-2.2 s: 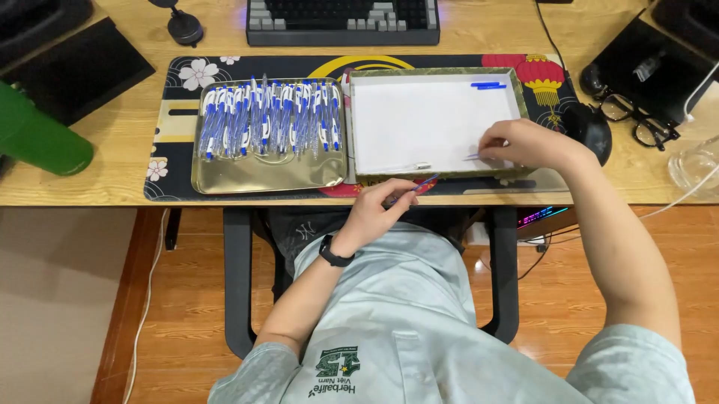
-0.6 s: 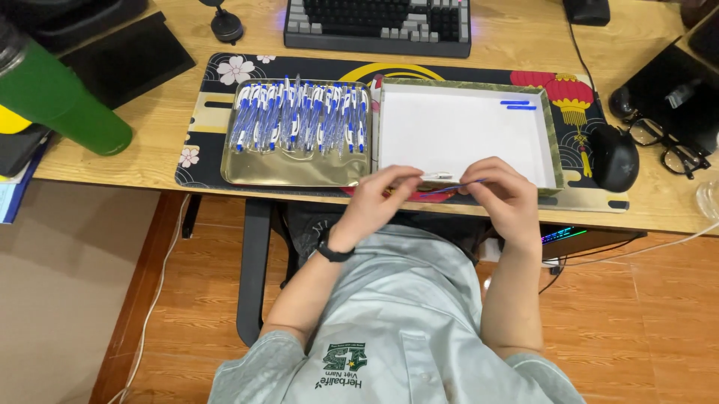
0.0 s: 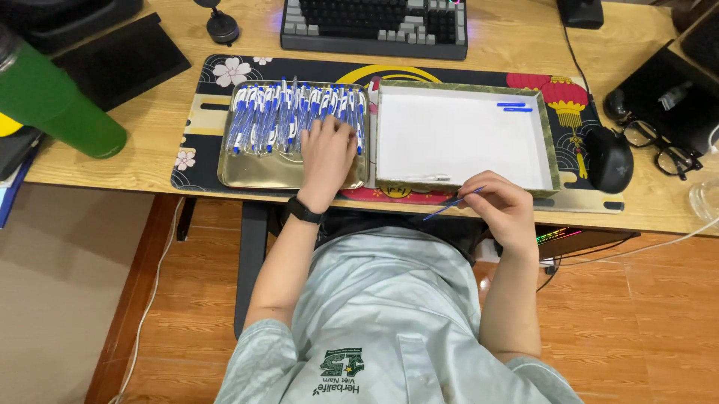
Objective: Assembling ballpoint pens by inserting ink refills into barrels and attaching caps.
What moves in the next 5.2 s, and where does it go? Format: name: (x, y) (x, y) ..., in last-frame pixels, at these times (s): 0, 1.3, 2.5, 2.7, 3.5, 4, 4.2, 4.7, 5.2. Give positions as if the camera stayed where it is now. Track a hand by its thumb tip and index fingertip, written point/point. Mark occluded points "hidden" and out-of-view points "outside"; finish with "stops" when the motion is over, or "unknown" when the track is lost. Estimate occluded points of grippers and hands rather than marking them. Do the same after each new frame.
thin blue ink refill: (452, 204) (462, 193) (469, 186) (485, 182) (449, 193) (438, 200) (431, 202) (454, 184) (477, 181)
clear pen with white clip: hidden (349, 131) (389, 184) (377, 181) (401, 173) (404, 175) (404, 176) (409, 185) (414, 189)
blue pen plunger: hidden (374, 103) (349, 158) (382, 155) (383, 151) (380, 154) (381, 156) (408, 180) (437, 176)
left hand: (353, 140)/(351, 136) (333, 160)/(328, 159) (380, 169)/(388, 169) (388, 174)/(384, 172) (399, 173)/(396, 158) (399, 174)/(398, 161) (397, 174)/(394, 161) (419, 191)/(414, 180) (424, 193)/(415, 181)
right hand: (464, 196)/(462, 196) (477, 180)/(459, 179) (466, 180)/(451, 166) (493, 172)/(464, 170) (433, 192)/(429, 185) (423, 192)/(418, 186) (420, 192)/(413, 187) (441, 184)/(435, 180) (466, 180)/(451, 170)

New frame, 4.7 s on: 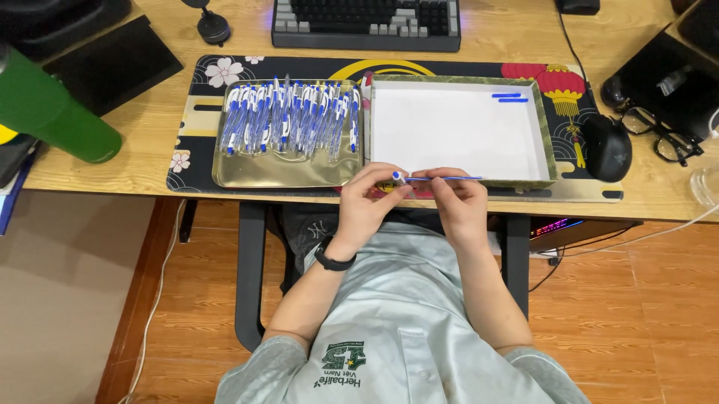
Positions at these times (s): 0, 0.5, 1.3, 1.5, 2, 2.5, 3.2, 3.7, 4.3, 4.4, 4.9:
thin blue ink refill: (445, 178) (469, 175) (478, 186) (492, 184) (524, 120) (504, 134) (521, 99) (521, 96) (508, 105) (496, 134) (446, 212)
clear pen with white clip: (399, 182) (405, 185) (416, 190) (420, 190) (413, 188) (414, 186) (415, 186) (416, 186) (423, 196) (420, 200) (413, 192)
blue pen plunger: (397, 176) (426, 172) (441, 177) (452, 175) (494, 128) (490, 145) (512, 106) stops
left hand: (410, 187)/(404, 176) (415, 189)/(405, 177) (421, 193)/(416, 183) (427, 196)/(423, 186) (419, 192)/(419, 182) (421, 193)/(420, 180) (420, 194)/(421, 183) (420, 194)/(421, 183) (427, 198)/(431, 187) (425, 196)/(429, 184) (411, 185)/(413, 169)
right hand: (432, 179)/(426, 175) (458, 175)/(442, 165) (446, 178)/(445, 172) (457, 173)/(454, 166) (501, 129)/(502, 122) (496, 154)/(501, 146) (525, 107)/(526, 100) (525, 103)/(525, 95) (496, 104)/(492, 102) (476, 131)/(470, 125) (424, 222)/(417, 213)

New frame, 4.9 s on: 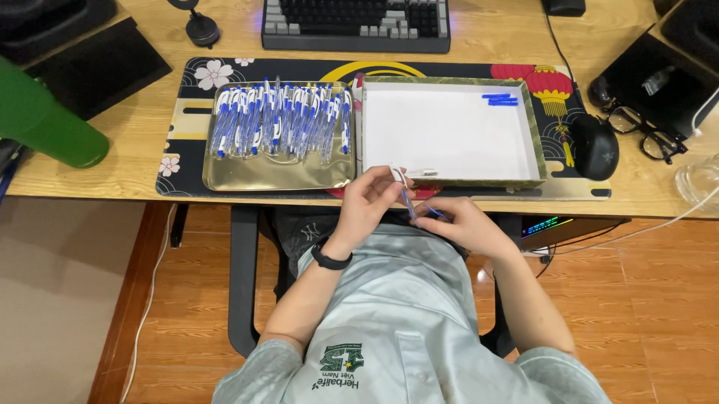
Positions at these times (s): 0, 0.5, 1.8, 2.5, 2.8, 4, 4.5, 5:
thin blue ink refill: (438, 213) (474, 192) (494, 105) (400, 146) (394, 151) (430, 83) (391, 77) (389, 77)
clear pen with white clip: (406, 194) (414, 178) (458, 100) (413, 152) (399, 167) (407, 168) stops
thin blue ink refill: hidden hidden (400, 169) (411, 169) (412, 167) (413, 161) (418, 166) (407, 159)
left hand: (403, 187)/(405, 171) (384, 172)/(385, 155) (399, 183)/(405, 176) (405, 188)/(411, 179) (405, 188)/(411, 179) (404, 185)/(410, 180) (407, 188)/(412, 184) (403, 183)/(409, 178)
right hand: (416, 224)/(409, 215) (445, 200)/(439, 187) (455, 109)/(457, 94) (387, 164)/(388, 154) (383, 172)/(382, 161) (403, 93)/(406, 107) (378, 91)/(389, 95) (379, 84)/(382, 103)

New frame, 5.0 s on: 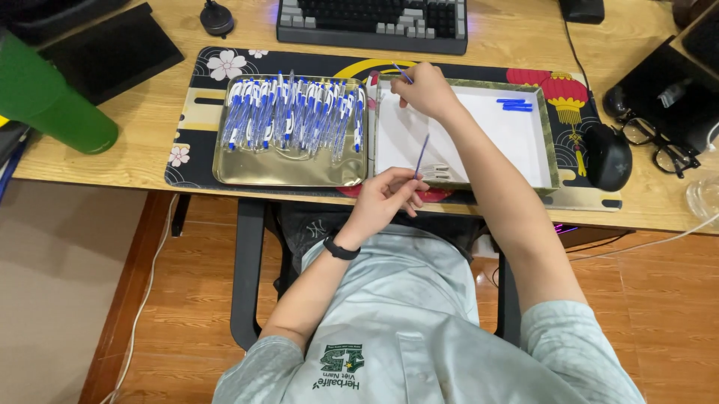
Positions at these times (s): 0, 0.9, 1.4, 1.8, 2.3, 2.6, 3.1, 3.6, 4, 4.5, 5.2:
thin blue ink refill: (406, 76) (505, 140) (522, 161) (524, 166) (527, 171) (528, 168) (504, 146) (478, 171) (472, 187) (453, 187) (448, 187)
thin blue ink refill: (420, 159) (490, 154) (508, 178) (506, 181) hidden hidden hidden hidden hidden hidden hidden
clear pen with white clip: hidden hidden hidden hidden hidden hidden hidden hidden hidden (374, 129) (422, 202)
blue pen plunger: hidden hidden hidden hidden hidden hidden hidden hidden hidden (400, 92) (417, 136)
left hand: (415, 184)/(421, 179) (414, 186)/(425, 183) (418, 187)/(428, 187) (419, 190)/(429, 189) (394, 171)/(405, 164) (334, 123)/(342, 114) (336, 129)/(329, 121) (331, 134)/(322, 126) (332, 136)/(324, 132) (356, 157)/(352, 156) (423, 206)/(431, 198)
right hand: (395, 82)/(397, 102) (499, 157)/(496, 153) (524, 179)/(517, 185) (509, 181)/(518, 187) (510, 183)/(522, 183) (509, 179)/(520, 180) (491, 150)/(486, 156) (470, 173)/(461, 174) (464, 190)/(453, 191) (447, 189)/(436, 189) (430, 191)/(420, 178)

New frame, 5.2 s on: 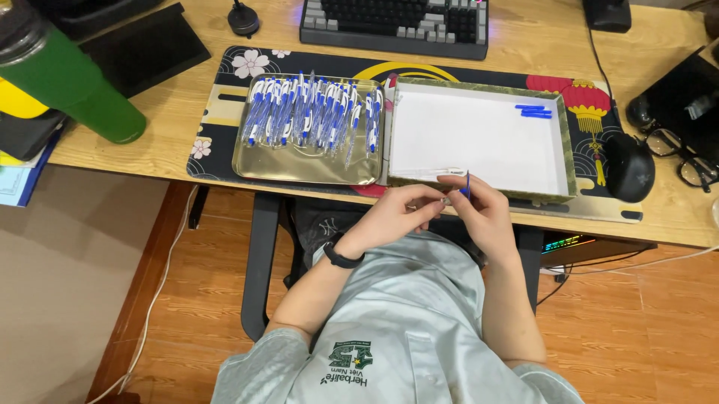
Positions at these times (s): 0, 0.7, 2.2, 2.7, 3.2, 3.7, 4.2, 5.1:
thin blue ink refill: (467, 189) (483, 187) (467, 192) (464, 194) (457, 196) (446, 205) (440, 208) (463, 193)
clear pen with white clip: (440, 202) (437, 188) (413, 173) (421, 185) (420, 183) (417, 181) (412, 174) (419, 180)
blue pen plunger: (438, 136) (452, 178) (419, 150) (414, 155) (407, 154) (401, 153) (390, 148) (419, 175)
left hand: (441, 206)/(449, 199) (433, 187)/(441, 177) (405, 168)/(422, 162) (420, 176)/(420, 160) (418, 176)/(414, 160) (413, 175)/(407, 160) (406, 168)/(403, 155) (429, 190)/(421, 174)
right hand: (450, 191)/(439, 178) (482, 176)/(458, 177) (451, 190)/(445, 184) (447, 190)/(440, 185) (443, 191)/(438, 185) (431, 194)/(427, 185) (425, 196)/(421, 187) (440, 190)/(435, 184)

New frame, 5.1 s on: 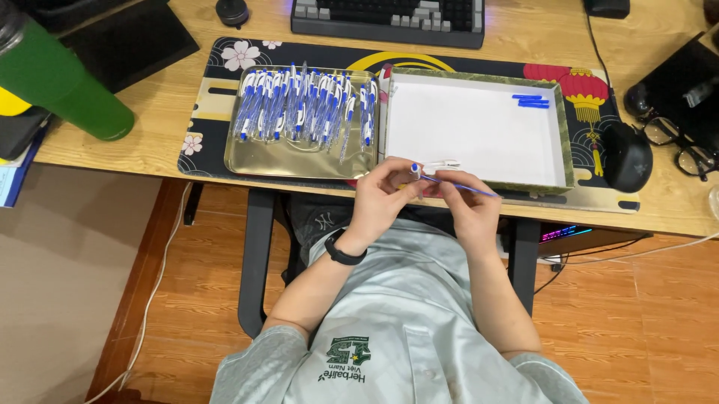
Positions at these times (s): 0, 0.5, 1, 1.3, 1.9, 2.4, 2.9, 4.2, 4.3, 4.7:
thin blue ink refill: (460, 186) (486, 177) (490, 190) (537, 172) (542, 97) (540, 98) (520, 107) (474, 218) (465, 222) (505, 181)
clear pen with white clip: (415, 174) (423, 185) (429, 188) (439, 189) (436, 189) (436, 190) (437, 191) (432, 199) (428, 190) (438, 166)
blue pen plunger: (415, 168) (443, 174) (456, 177) (490, 164) (530, 106) (530, 106) hidden (543, 109) stops
left hand: (425, 184)/(416, 167) (435, 190)/(426, 174) (438, 192)/(434, 179) (443, 194)/(442, 185) (438, 196)/(441, 186) (439, 195)/(441, 185) (439, 196)/(441, 186) (433, 192)/(436, 173) (425, 185)/(426, 166) (408, 166)/(412, 147)
right hand: (436, 184)/(431, 178) (481, 171)/(462, 161) (458, 179)/(457, 173) (505, 160)/(501, 154) (535, 99)/(536, 94) (536, 102)/(536, 96) (521, 107)/(515, 100) (444, 211)/(434, 198) (437, 219)/(428, 206) (465, 174)/(456, 165)

